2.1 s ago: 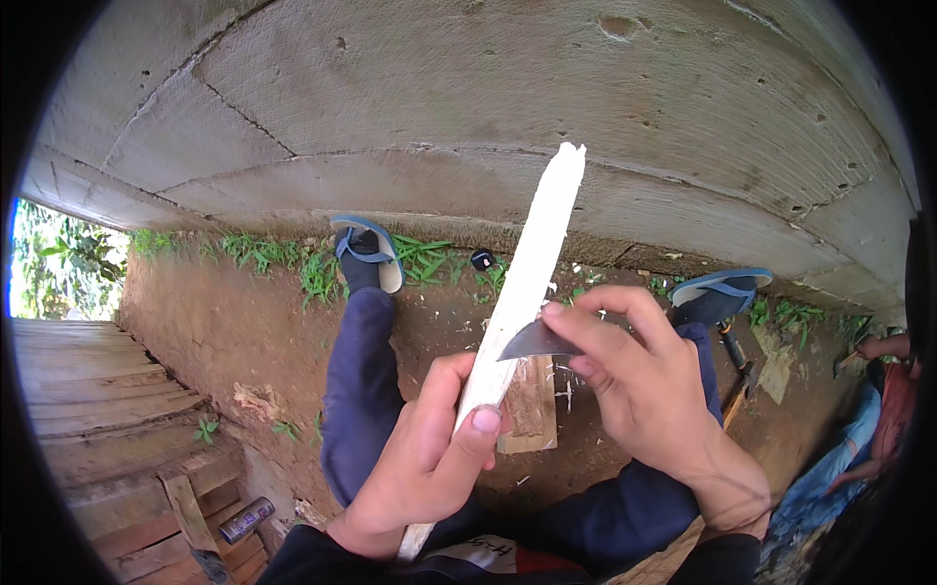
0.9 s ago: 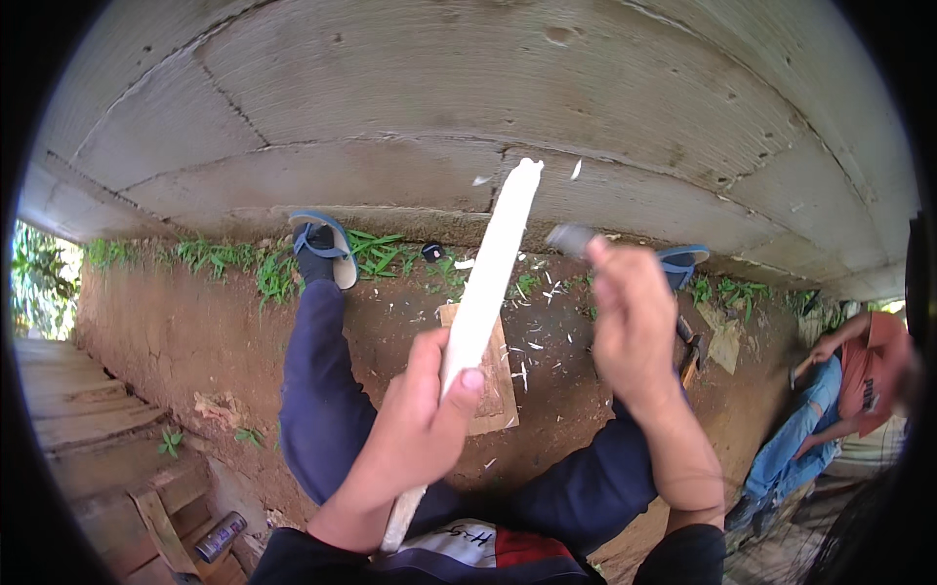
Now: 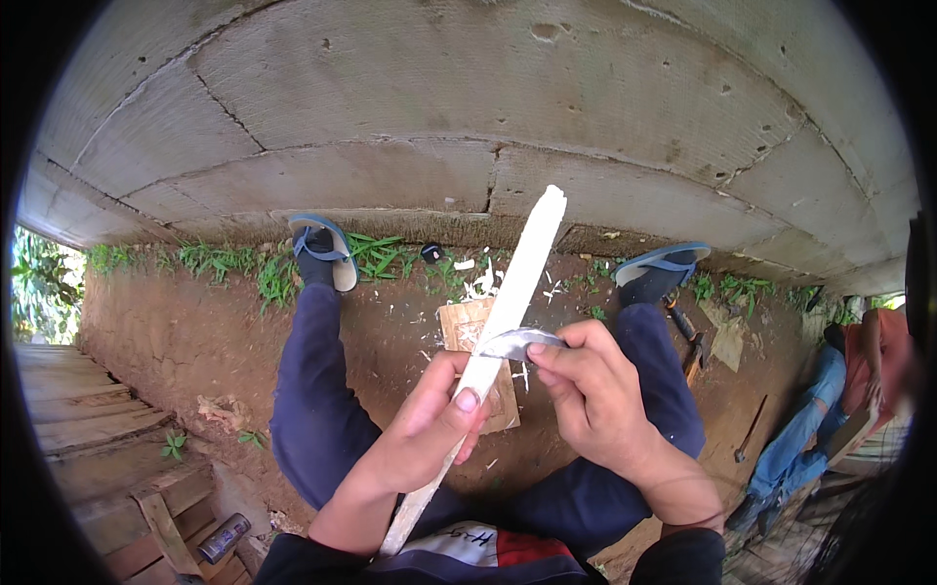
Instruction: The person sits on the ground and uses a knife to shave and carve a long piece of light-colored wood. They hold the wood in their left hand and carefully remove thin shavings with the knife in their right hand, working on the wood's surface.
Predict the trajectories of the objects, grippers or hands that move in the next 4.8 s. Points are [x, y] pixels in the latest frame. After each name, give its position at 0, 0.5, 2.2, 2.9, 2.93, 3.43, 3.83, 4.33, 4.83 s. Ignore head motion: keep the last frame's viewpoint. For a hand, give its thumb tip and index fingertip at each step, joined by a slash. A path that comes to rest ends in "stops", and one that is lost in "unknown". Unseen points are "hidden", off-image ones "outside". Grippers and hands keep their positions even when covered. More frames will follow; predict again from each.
long pale wooden stick: [488, 358] [490, 359] [462, 375] [472, 369] [472, 369] [466, 376] [479, 374] [473, 365] [451, 343]
curved knife with wooden handle: [550, 345] [549, 372] [524, 371] [554, 358] [555, 358] [640, 335] [546, 359] [613, 265] [558, 269]
left hand: [473, 387]/[487, 373] [478, 394]/[489, 375] [456, 385]/[460, 364] [496, 400]/[476, 355] [496, 402]/[476, 356] [504, 409]/[488, 360] [510, 411]/[494, 366] [507, 401]/[488, 359] [491, 387]/[470, 349]
right hand: [560, 365]/[542, 344] [550, 394]/[530, 375] [527, 397]/[521, 373] [550, 381]/[543, 355] [551, 379]/[544, 353] [627, 351]/[634, 322] [556, 365]/[551, 331] [607, 278]/[620, 238] [557, 279]/[570, 228]

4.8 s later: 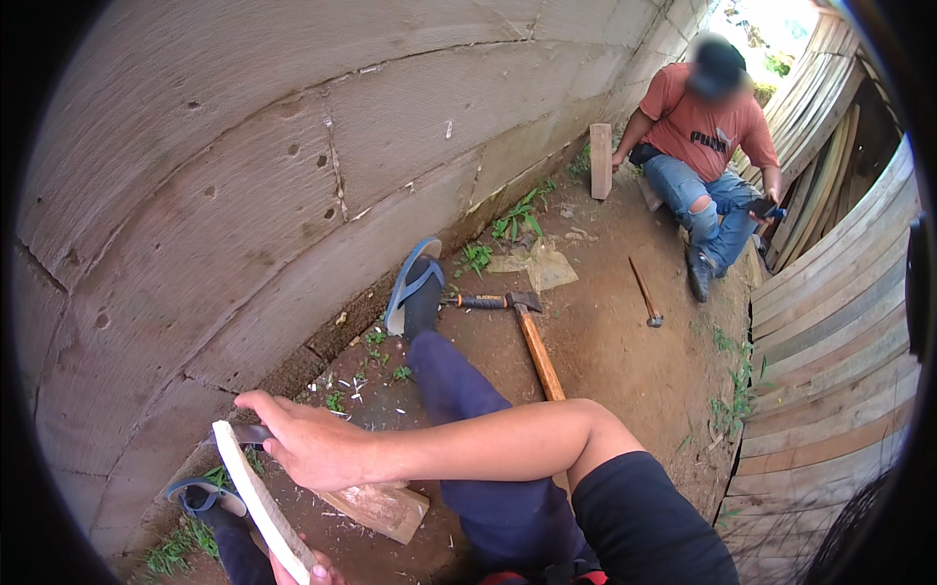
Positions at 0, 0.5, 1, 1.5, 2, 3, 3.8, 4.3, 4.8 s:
long pale wooden stick: [274, 526] [263, 537] stops
curved knife with wooden handle: [266, 434] [285, 430] [253, 459] [254, 492] [252, 494] [262, 502] [276, 522] [280, 529] [283, 525]
left hand: [321, 535]/[295, 516] [311, 543]/[286, 524] [311, 549]/[288, 532] [303, 549]/[281, 531] [307, 548]/[286, 530] [304, 548]/[286, 532] [295, 546]/[278, 524] [298, 551]/[279, 526] [303, 557]/[285, 533]
right hand: [271, 442]/[248, 399] [274, 439]/[265, 398] [259, 477]/[233, 444] [273, 509]/[234, 484] [288, 509]/[239, 489] [284, 518]/[236, 481] [309, 532]/[241, 507] [306, 544]/[251, 517] [298, 534]/[273, 495]

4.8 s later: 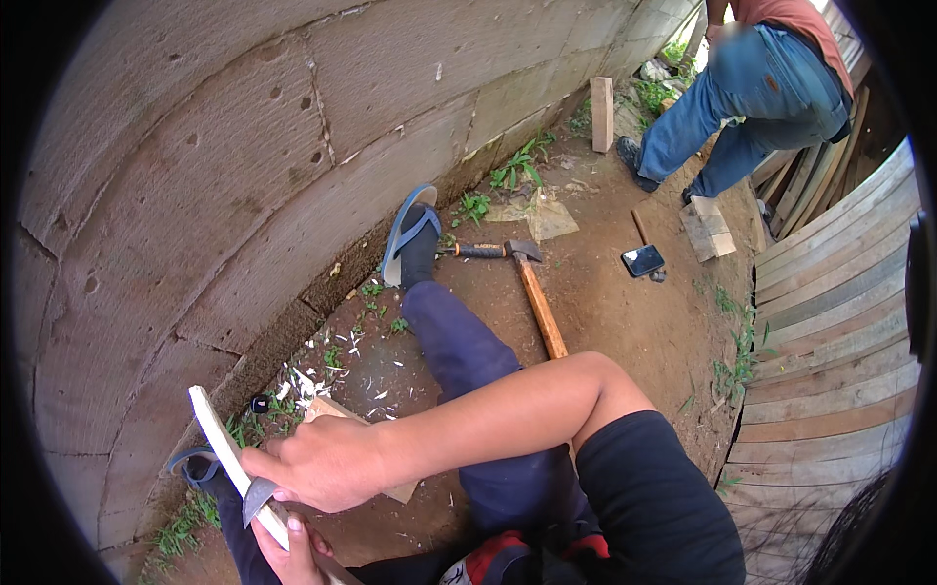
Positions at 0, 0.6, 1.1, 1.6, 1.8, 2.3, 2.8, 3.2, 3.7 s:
long pale wooden stick: [255, 497] [261, 502] [261, 498] [262, 501] [262, 499] [262, 500] [256, 494] [258, 498] [280, 499]
curved knife with wooden handle: [274, 484] [267, 472] [272, 470] [269, 473] [272, 471] [272, 456] [276, 456] [284, 475] [279, 447]
right hand: [288, 492]/[263, 452] [288, 480]/[257, 456] [288, 479]/[265, 457] [294, 489]/[268, 462] [295, 490]/[271, 464] [281, 468]/[258, 448] [289, 471]/[262, 451] [297, 489]/[270, 467] [293, 462]/[259, 441]

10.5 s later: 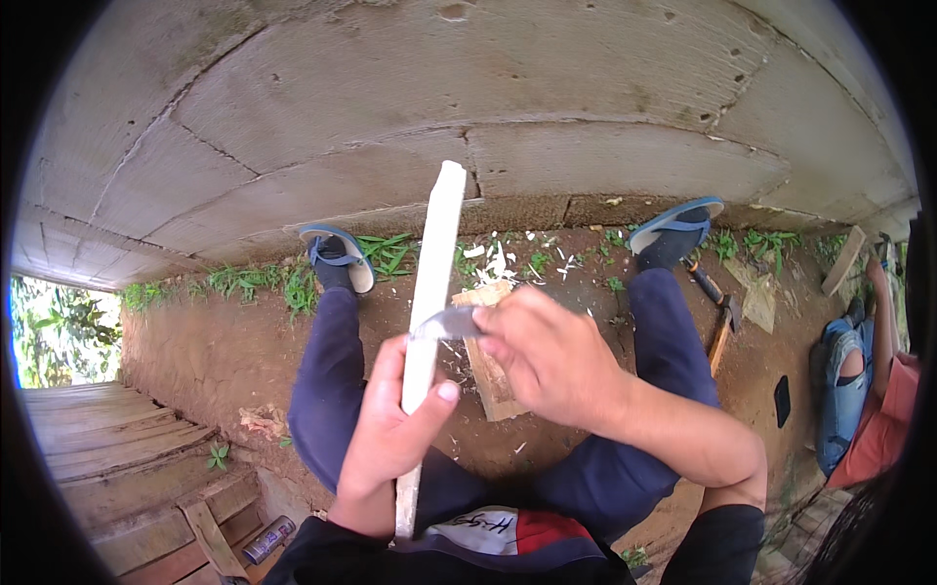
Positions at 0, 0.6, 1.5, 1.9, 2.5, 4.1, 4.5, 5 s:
long pale wooden stick: [422, 348] [445, 356] [465, 364] [498, 368] [528, 391] [510, 472] [514, 467] [506, 476]
curved knife with wooden handle: [483, 320] [489, 347] [521, 319] [560, 353] [583, 395] [614, 399] [621, 383] [609, 383]
left hand: [453, 386]/[432, 341] [468, 402]/[446, 355] [491, 414]/[474, 365] [513, 419]/[500, 365] [452, 290]/[451, 301] [313, 476]/[312, 487] [342, 510]/[350, 519] [334, 539]/[342, 543]
right hand: [495, 336]/[487, 316] [500, 359]/[491, 339] [525, 336]/[531, 307] [509, 360]/[550, 284] [522, 405]/[554, 321] [582, 389]/[591, 320] [597, 350]/[593, 298] [576, 349]/[578, 291]

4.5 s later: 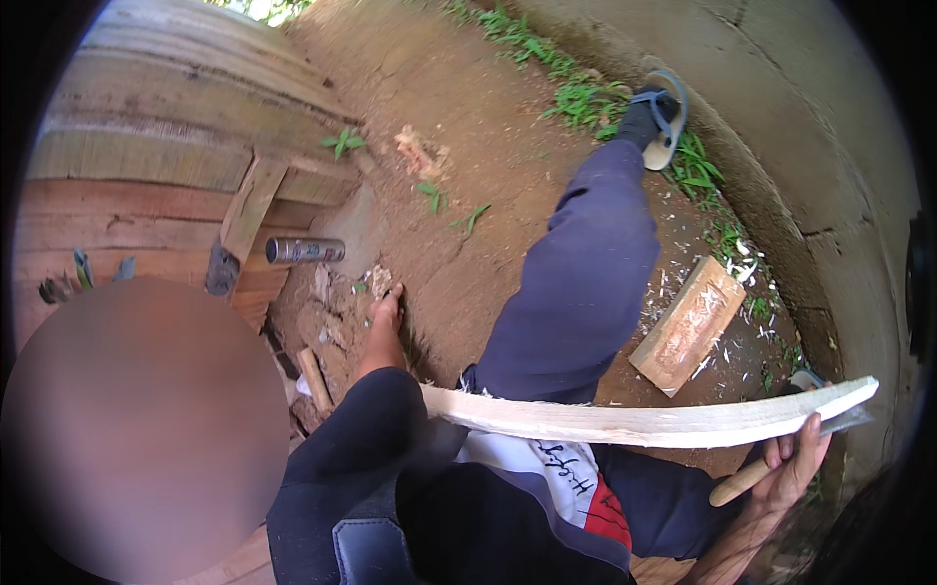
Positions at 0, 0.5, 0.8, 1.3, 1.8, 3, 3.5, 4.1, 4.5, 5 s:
long pale wooden stick: [659, 426] [638, 424] [698, 411] [835, 380] [850, 296] [815, 308] [815, 327] stops
curved knife with wooden handle: [791, 450] [788, 442] [809, 430] [877, 420] [876, 337] [850, 331] [864, 334] [846, 343] stops
left hand: [399, 285]/[394, 298] [362, 300]/[363, 309] [544, 180]/[545, 165] [854, 396]/[857, 364] [864, 272]/[848, 294] [822, 281]/[808, 299] [818, 306]/[800, 326] [823, 301]/[803, 324] [824, 311]/[801, 327] [820, 308]/[798, 325]
right hand: [816, 419]/[825, 386] [815, 405]/[826, 373] [802, 399]/[815, 378] [882, 423]/[880, 400] [869, 344]/[884, 311] [833, 344]/[847, 323] [842, 351]/[869, 325] [828, 359]/[853, 329] [827, 363]/[856, 326] [823, 366]/[855, 336]

